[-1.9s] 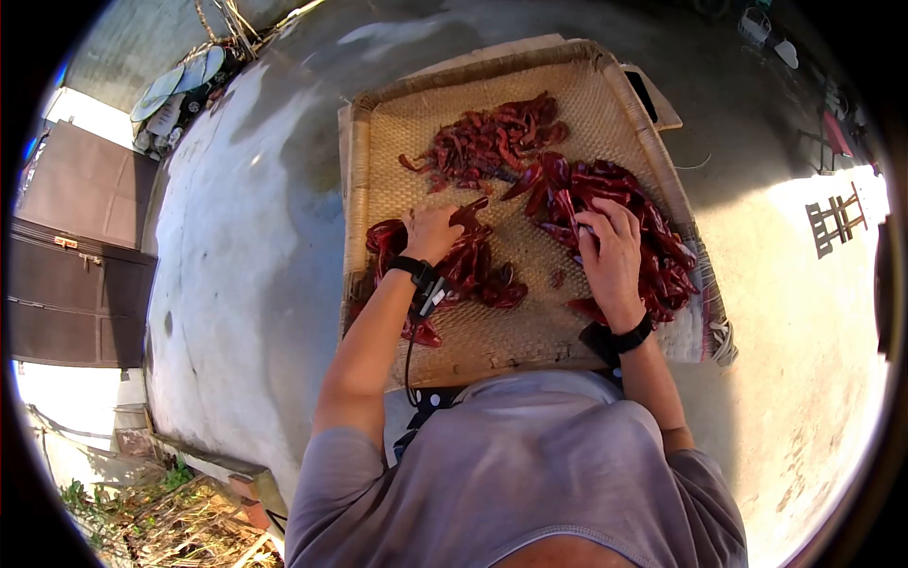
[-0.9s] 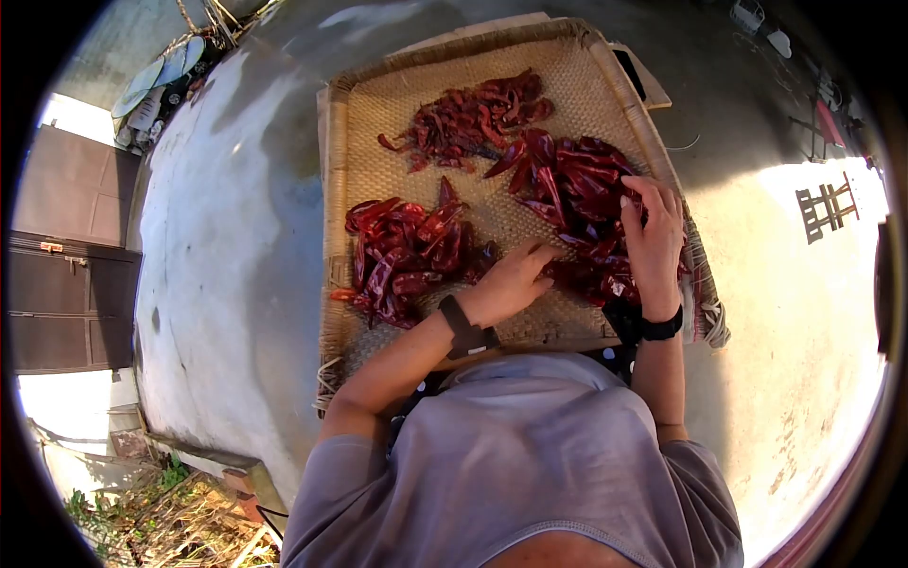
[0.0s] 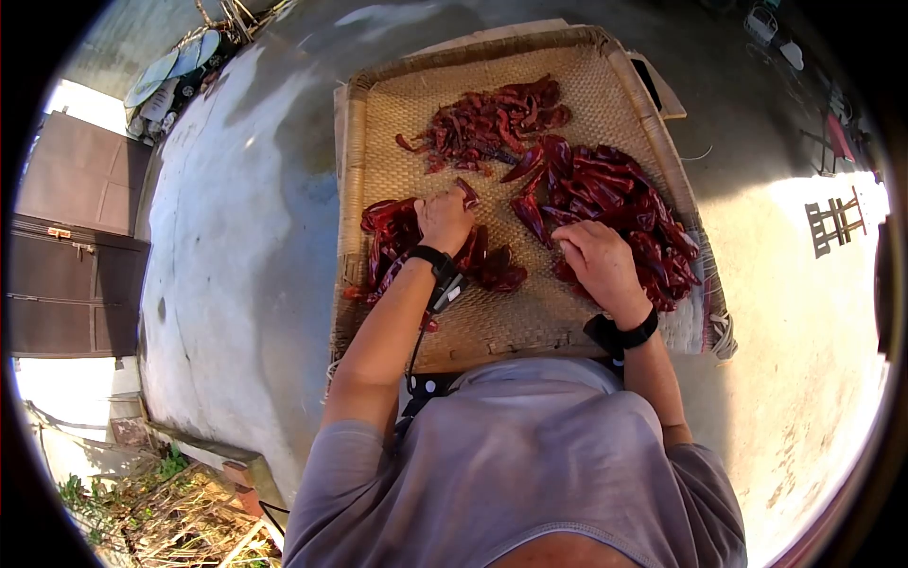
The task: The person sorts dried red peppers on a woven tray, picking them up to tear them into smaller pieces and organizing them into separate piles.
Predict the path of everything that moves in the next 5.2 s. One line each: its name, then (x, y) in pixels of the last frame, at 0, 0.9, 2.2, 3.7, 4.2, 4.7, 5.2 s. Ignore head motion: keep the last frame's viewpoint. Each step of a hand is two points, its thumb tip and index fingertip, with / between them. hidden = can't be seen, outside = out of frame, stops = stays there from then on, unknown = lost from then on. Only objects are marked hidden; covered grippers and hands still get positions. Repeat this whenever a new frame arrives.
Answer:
pointed dark red pepper: (467, 195) (529, 223) hidden hidden hidden hidden hidden
slender dark red pepper: hidden hidden hidden (480, 247) (500, 256) (523, 266) hidden
left hand: (465, 215)/(459, 204) (525, 233)/(521, 210) (521, 272)/(525, 246) (485, 289)/(489, 272) (492, 268)/(489, 243) (505, 276)/(501, 265) (467, 265)/(462, 242)
right hand: (569, 244)/(561, 234) (576, 226)/(569, 209) (598, 244)/(594, 226) (575, 261)/(572, 253) (586, 255)/(581, 247) (564, 262)/(558, 243) (585, 268)/(581, 257)

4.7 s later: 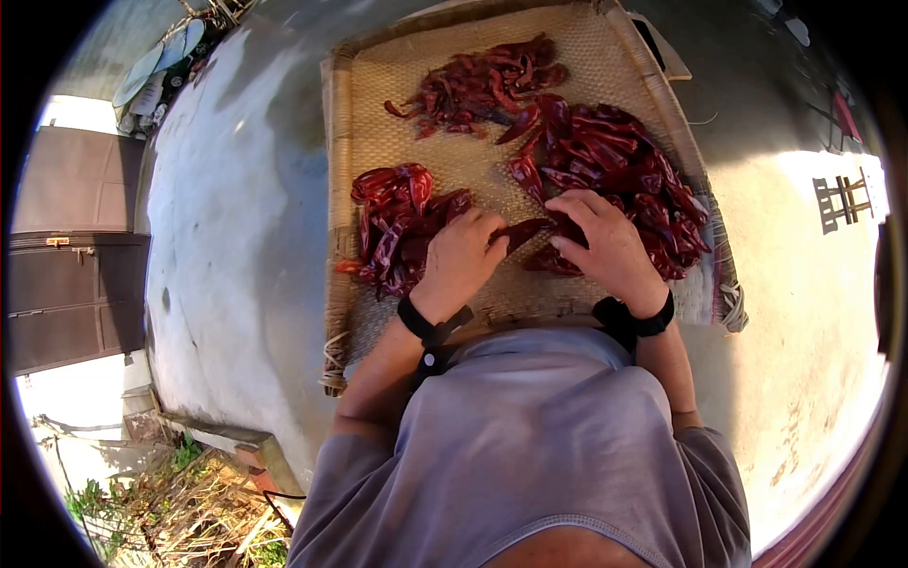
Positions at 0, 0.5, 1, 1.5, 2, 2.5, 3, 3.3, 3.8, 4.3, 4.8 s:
broad dark red pepper: hidden (461, 210) (482, 205) (532, 227) (532, 227) hidden hidden hidden hidden hidden hidden
dark red dried pepper: hidden hidden hidden hidden (458, 206) (524, 231) (514, 213) hidden hidden hidden hidden
left hand: (502, 243)/(497, 231) (462, 232)/(455, 208) (487, 223)/(475, 218) (468, 218)/(459, 183) (449, 225)/(445, 198) (514, 240)/(518, 221) (500, 222)/(497, 209) (521, 228)/(527, 193) (426, 183)/(424, 163) (526, 242)/(530, 211) (520, 193)/(517, 173)
right hand: (564, 226)/(557, 206) (588, 233)/(583, 220) (608, 205)/(603, 193) (598, 214)/(590, 204) (587, 224)/(580, 213) (540, 238)/(531, 201) (568, 204)/(558, 187) (595, 189)/(593, 162) (563, 224)/(549, 203) (547, 223)/(542, 204) (578, 199)/(576, 174)

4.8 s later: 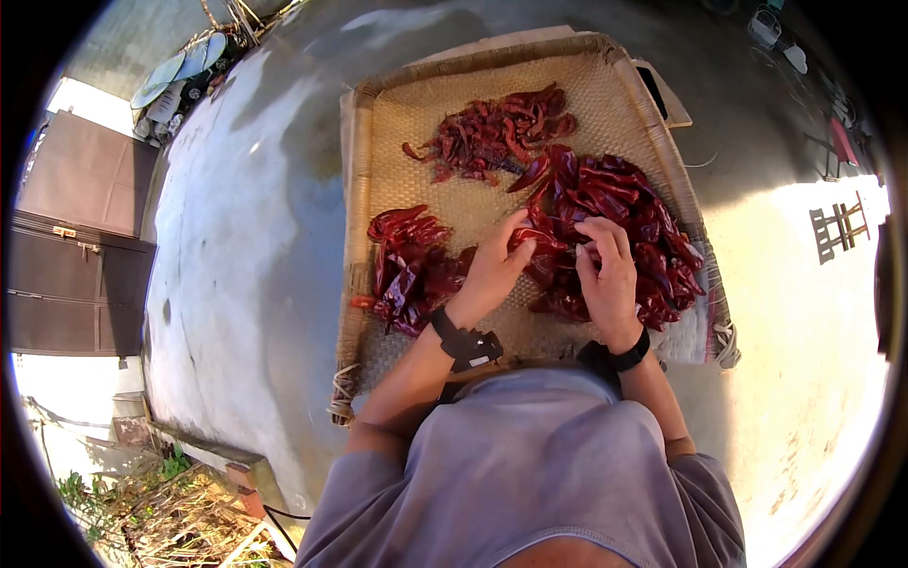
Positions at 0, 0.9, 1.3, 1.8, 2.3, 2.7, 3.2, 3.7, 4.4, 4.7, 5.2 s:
dark red dried pepper: hidden hidden (471, 283) (523, 283) hidden hidden hidden hidden hidden hidden hidden
wrinkled crimson pepper: hidden hidden hidden hidden hidden hidden hidden (416, 298) (488, 272) (493, 275) (532, 283)
left hand: (529, 242)/(527, 223) (504, 263)/(507, 237) (460, 284)/(463, 274) (514, 290)/(511, 263) (413, 295)/(395, 275) (477, 302)/(470, 274) (417, 303)/(417, 274) (408, 310)/(412, 287) (479, 278)/(477, 261) (491, 284)/(487, 268) (514, 296)/(513, 279)
right hand: (582, 249)/(581, 226) (581, 251)/(578, 231) (577, 256)/(572, 240) (546, 284)/(535, 266) (602, 253)/(595, 220) (541, 283)/(538, 250) (589, 261)/(581, 244) (574, 260)/(567, 243) (554, 291)/(547, 274) (566, 311)/(562, 296) (554, 297)/(551, 275)

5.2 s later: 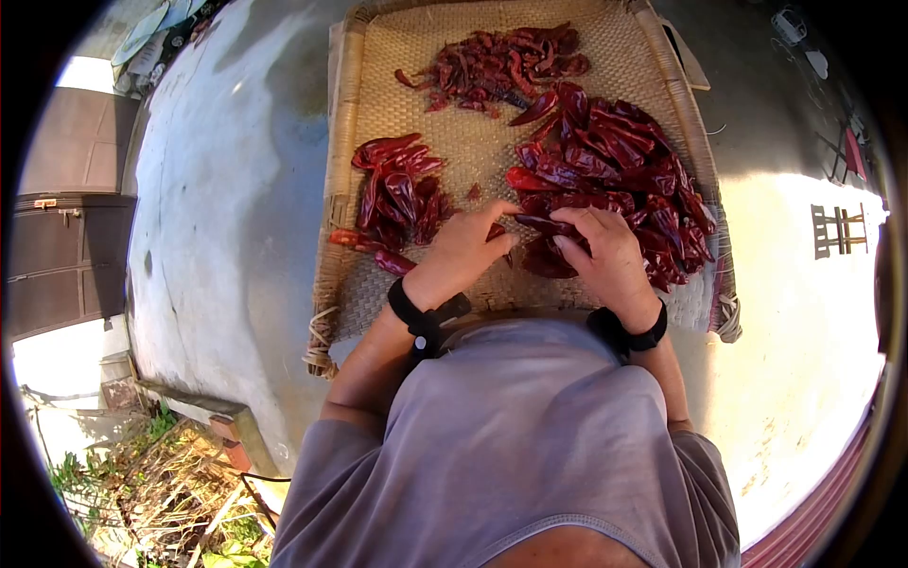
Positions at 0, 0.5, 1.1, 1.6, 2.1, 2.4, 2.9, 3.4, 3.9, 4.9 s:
smooth crimson pepper: (394, 263) (394, 263) (406, 270) (502, 222) hidden hidden hidden hidden hidden hidden
left hand: (515, 237)/(514, 218) (519, 245)/(525, 215) (382, 272)/(387, 253) (482, 230)/(488, 208) (430, 239)/(423, 212) (439, 230)/(434, 204) (523, 195)/(538, 164) (404, 195)/(397, 176) (526, 148)/(520, 144) (384, 166)/(385, 152)
right hand: (561, 243)/(559, 217) (543, 250)/(541, 223) (558, 236)/(549, 212) (569, 225)/(558, 202) (571, 224)/(560, 202) (572, 224)/(562, 204) (572, 223)/(563, 202) (574, 222)/(563, 202) (571, 225)/(561, 207) (570, 228)/(560, 212)

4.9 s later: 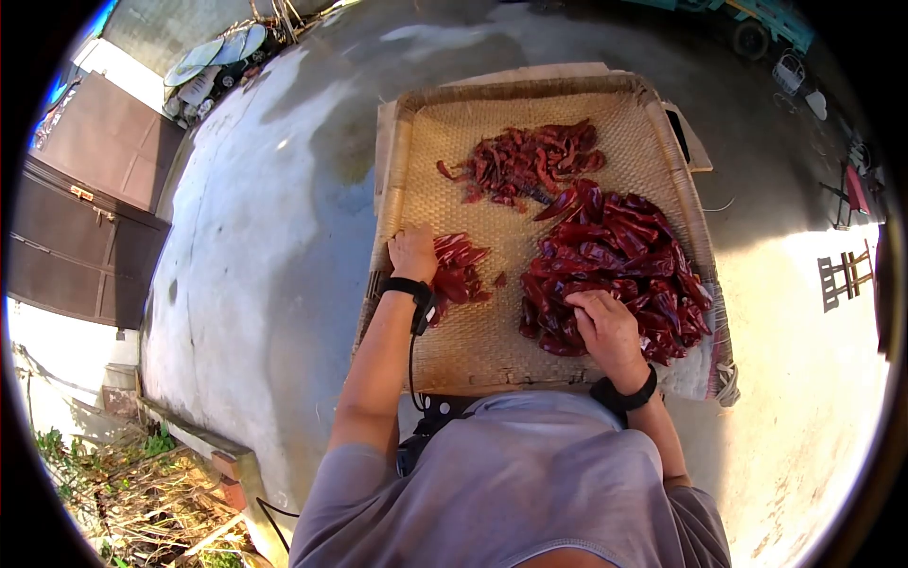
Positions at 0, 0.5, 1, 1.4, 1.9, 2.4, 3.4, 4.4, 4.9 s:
large purplish red pepper: hidden (482, 226) (554, 258) (558, 278) hidden hidden hidden hidden hidden
flat red dried pepper: hidden hidden hidden hidden hidden (474, 253) (516, 273) hidden hidden
narrow dark red pepper: hidden hidden hidden hidden hidden hidden hidden (502, 303) (533, 293)
left hand: (423, 249)/(424, 236) (474, 245)/(466, 231) (545, 269)/(542, 256) (552, 299)/(545, 278) (462, 259)/(458, 241) (460, 261)/(462, 240) (511, 265)/(511, 247) (477, 301)/(488, 285) (517, 303)/(523, 280)
right hand: (580, 312)/(573, 299) (579, 306)/(571, 291) (574, 275)/(578, 247) (570, 279)/(568, 259) (605, 256)/(604, 243) (588, 265)/(584, 248) (619, 261)/(622, 243) (638, 252)/(638, 240) (545, 305)/(539, 287)

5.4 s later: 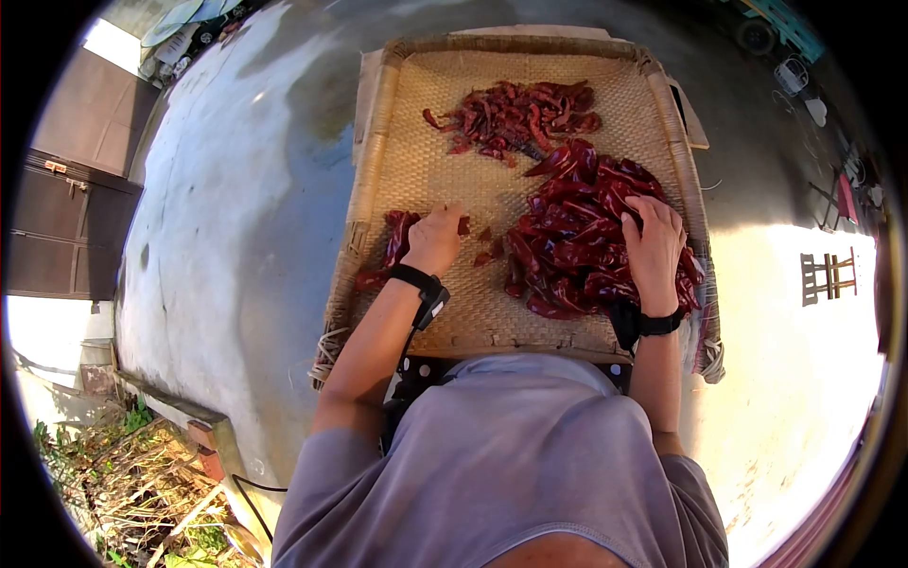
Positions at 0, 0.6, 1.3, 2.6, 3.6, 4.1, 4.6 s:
pointed bright red pepper: hidden hidden (431, 210) (494, 189) hidden hidden hidden
short dark red pepper: hidden hidden hidden hidden (419, 239) (444, 246) (501, 241)
left hand: (448, 227)/(454, 204) (504, 204)/(504, 182) (428, 215)/(427, 199) (473, 207)/(471, 180) (509, 211)/(504, 198) (434, 268)/(433, 239) (512, 249)/(508, 240)
right hand: (632, 217)/(634, 199) (601, 223)/(597, 207) (590, 230)/(585, 215) (578, 234)/(571, 220) (580, 238)/(573, 226) (577, 239)/(571, 228) (524, 277)/(516, 241)

